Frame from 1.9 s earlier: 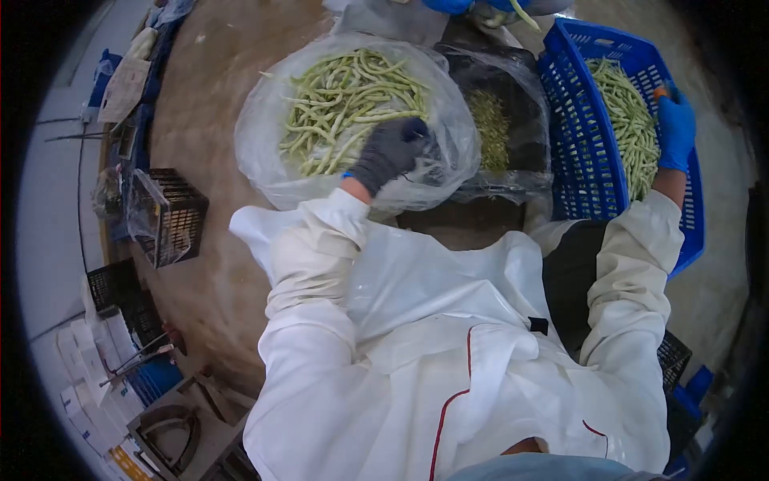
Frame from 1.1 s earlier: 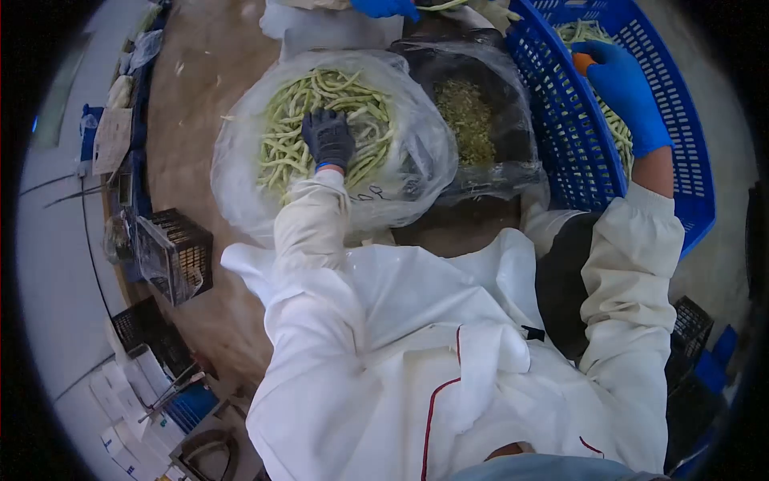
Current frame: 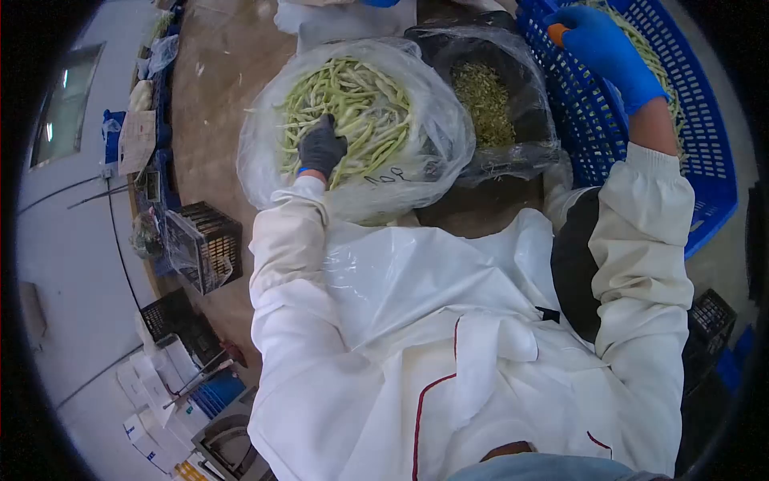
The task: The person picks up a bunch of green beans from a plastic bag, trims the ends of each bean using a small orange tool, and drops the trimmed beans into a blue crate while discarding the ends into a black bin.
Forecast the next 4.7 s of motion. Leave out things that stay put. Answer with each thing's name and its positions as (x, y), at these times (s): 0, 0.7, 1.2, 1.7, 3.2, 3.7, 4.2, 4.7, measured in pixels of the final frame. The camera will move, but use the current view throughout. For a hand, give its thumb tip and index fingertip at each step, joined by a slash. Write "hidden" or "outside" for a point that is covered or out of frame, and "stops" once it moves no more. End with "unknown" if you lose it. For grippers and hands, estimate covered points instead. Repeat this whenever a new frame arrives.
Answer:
bunch of green beans: (324, 123) (278, 98) (309, 80) (282, 94) (404, 88) (416, 86) (351, 92) (297, 94)
orange thumb cutter: (558, 34) (558, 39) (413, 140) (454, 101) (468, 62) (451, 93) (435, 103) (447, 105)
single green bean: hidden hidden (377, 100) (416, 52) hidden hidden hidden hidden
left hand: (343, 136)/(330, 117) (299, 117)/(282, 111) (323, 74)/(320, 67) (305, 92)/(313, 84) (435, 107)/(421, 89) (421, 117)/(402, 91) (368, 84)/(371, 73) (281, 89)/(295, 70)
right hand: (563, 35)/(559, 25) (565, 36)/(560, 28) (414, 135)/(400, 127) (440, 105)/(433, 114) (456, 68)/(447, 73) (461, 95)/(458, 85) (442, 105)/(441, 100) (446, 106)/(427, 99)

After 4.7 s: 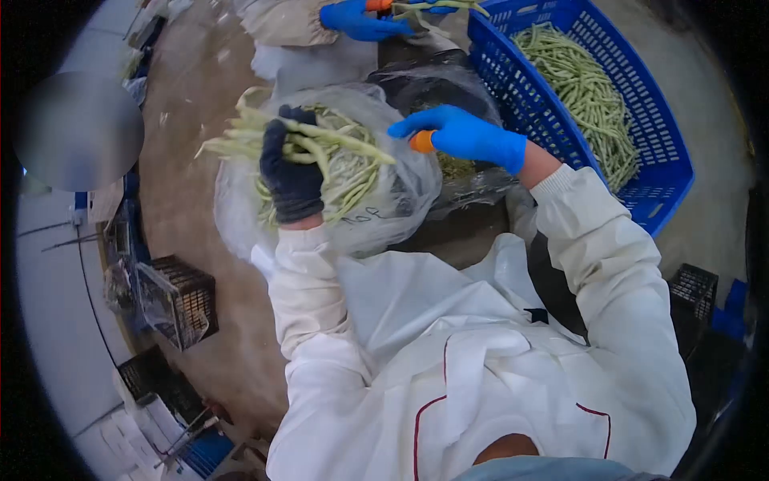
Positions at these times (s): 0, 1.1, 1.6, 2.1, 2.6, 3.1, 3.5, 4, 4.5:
bunch of green beans: (282, 137) (341, 128) (337, 146) (356, 145) (345, 148) (396, 155) (348, 194) (437, 175) (390, 146)
orange thumb cutter: (422, 142) (417, 186) (583, 16) (434, 113) (485, 83) (501, 90) (649, 123) (502, 183) (518, 172)
single green bean: hidden (372, 134) (372, 161) (393, 147) (382, 149) (464, 118) (622, 114) hidden hidden
single green bean: hidden hidden hidden hidden hidden hidden hidden (451, 221) (474, 195)
left hand: (271, 131)/(284, 112) (364, 134)/(370, 123) (367, 162)/(368, 147) (385, 166)/(386, 145) (363, 168)/(382, 143) (417, 197)/(419, 174) (372, 209)/(376, 185) (462, 217)/(465, 182) (429, 181)/(426, 157)
right hand: (421, 143)/(402, 137) (418, 178)/(405, 169) (569, 12)/(562, 7) (433, 115)/(422, 110) (467, 85)/(447, 67) (496, 91)/(475, 73) (645, 116)/(641, 99) (497, 180)/(483, 160) (511, 169)/(504, 153)

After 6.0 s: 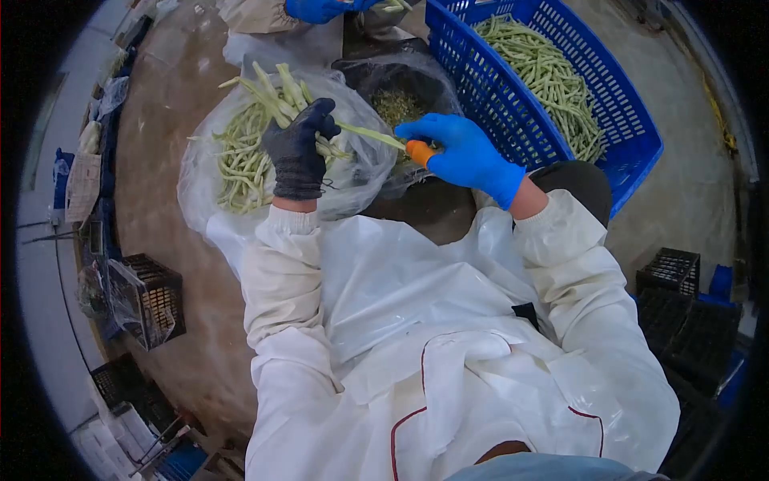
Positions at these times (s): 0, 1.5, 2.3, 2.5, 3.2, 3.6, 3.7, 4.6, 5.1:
bunch of green beans: (288, 108) (361, 103) (289, 106) (329, 105) (380, 120) (388, 125) (388, 127) (338, 104) (369, 123)
orange thumb cutter: (418, 152) (439, 114) (439, 123) (415, 158) (461, 118) (455, 129) (454, 127) (439, 153) (439, 120)
single green bean: (367, 133) (427, 142) hidden hidden hidden hidden hidden hidden hidden
left hand: (323, 120)/(327, 100) (391, 134)/(384, 110) (304, 116)/(314, 92) (350, 118)/(351, 94) (398, 140)/(410, 129) (407, 156)/(408, 141) (408, 157)/(409, 142) (364, 114)/(370, 103) (388, 134)/(400, 123)
right hand: (420, 149)/(404, 131) (425, 110)/(411, 107) (439, 115)/(421, 75) (421, 152)/(397, 129) (457, 112)/(440, 85) (450, 123)/(442, 112) (447, 124)/(439, 117) (440, 162)/(427, 158) (439, 122)/(421, 106)

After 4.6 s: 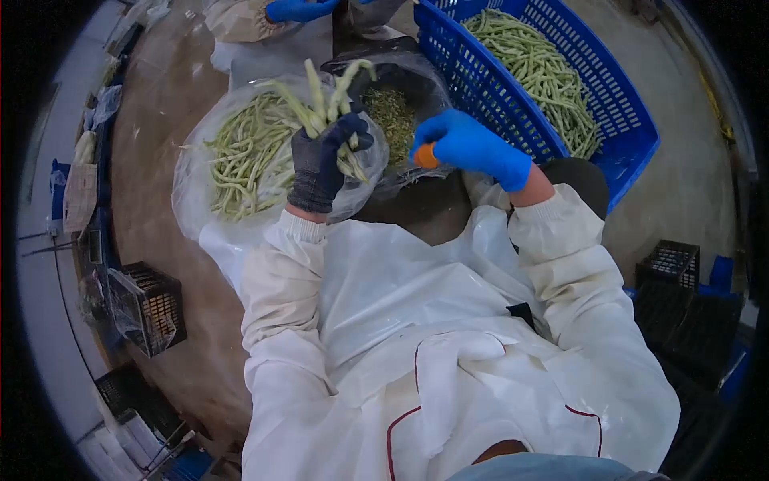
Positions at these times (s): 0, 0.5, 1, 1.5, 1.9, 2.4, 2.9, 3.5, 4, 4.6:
bunch of green beans: (322, 111) (354, 129) (374, 133) (299, 111) (318, 115) (329, 116) (358, 129) (321, 117) (349, 123) (373, 125)
orange thumb cutter: (427, 155) (426, 122) (427, 127) (430, 149) (422, 128) (420, 134) (423, 120) (423, 132) (432, 107) (422, 140)
left hand: (349, 119)/(355, 107) (373, 139)/(385, 127) (389, 158)/(398, 148) (320, 113)/(332, 94) (337, 114)/(353, 97) (354, 120)/(365, 97) (377, 146)/(391, 126) (348, 145)/(367, 109) (374, 139)/(382, 125) (393, 152)/(396, 139)
right hand: (427, 164)/(415, 161) (425, 124)/(407, 108) (424, 126)/(412, 119) (435, 144)/(420, 139) (419, 128)/(400, 114) (414, 129)/(400, 121) (416, 119)/(398, 97) (428, 126)/(411, 116) (422, 102)/(410, 95) (428, 132)/(412, 122)

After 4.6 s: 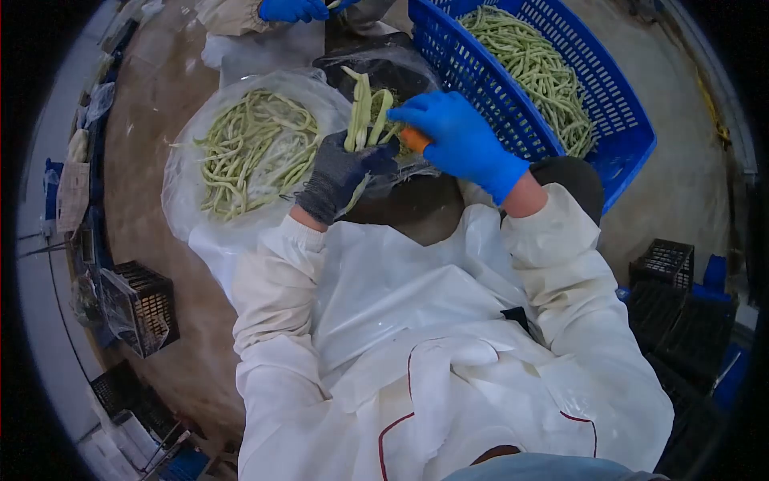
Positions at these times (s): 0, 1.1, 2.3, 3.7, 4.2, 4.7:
bunch of green beans: (364, 123) (272, 114) (310, 110) (341, 123) (350, 110) (349, 121)
orange thumb cutter: (415, 138) (419, 157) (394, 149) (483, 66) (405, 157) (446, 121)
single green bean: hidden hidden hidden hidden (386, 133) (379, 150)
left hand: (384, 150)/(387, 137) (287, 110)/(305, 92) (335, 121)/(345, 103) (378, 152)/(386, 145) (384, 135)/(389, 118) (378, 145)/(390, 135)
right hand: (421, 130)/(404, 120) (425, 152)/(415, 147) (386, 146)/(381, 130) (473, 68)/(463, 58) (401, 147)/(394, 132) (447, 113)/(432, 88)

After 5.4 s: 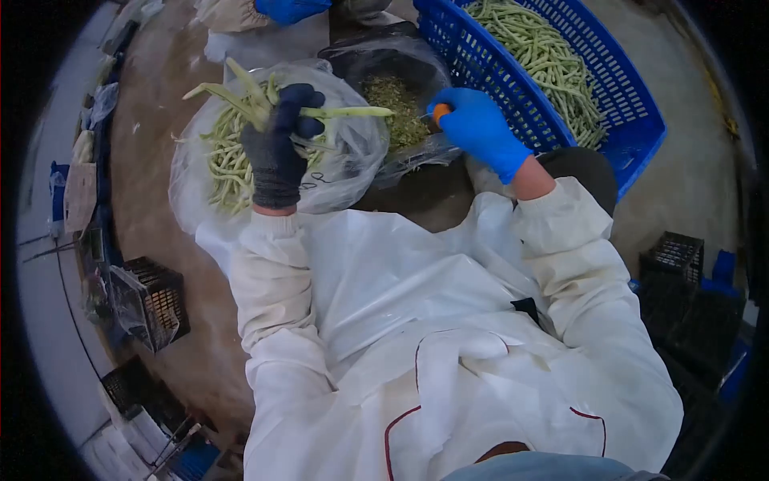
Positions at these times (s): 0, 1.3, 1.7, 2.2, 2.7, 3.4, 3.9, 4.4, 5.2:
bunch of green beans: (262, 106) (303, 101) (270, 113) (308, 99) (342, 123) (386, 128) (351, 105) (384, 122) (291, 114)
orange thumb cutter: (441, 114) (421, 132) (451, 92) (406, 154) (471, 70) (470, 66) (522, 46) (442, 113) (436, 116)
single green bean: (336, 112) (369, 137) (341, 119) (354, 114) (365, 153) (393, 126) (465, 69) hidden hidden
left hand: (301, 98)/(310, 93) (343, 107)/(344, 102) (307, 99)/(308, 102) (342, 103)/(351, 92) (374, 145)/(388, 126) (404, 167)/(407, 153) (386, 136)/(392, 123) (403, 153)/(417, 146) (287, 99)/(300, 82)
right hand: (442, 113)/(431, 102) (410, 130)/(379, 107) (440, 91)/(431, 77) (407, 155)/(406, 147) (468, 55)/(466, 32) (455, 68)/(432, 51) (513, 42)/(502, 24) (449, 104)/(418, 83) (434, 114)/(433, 109)

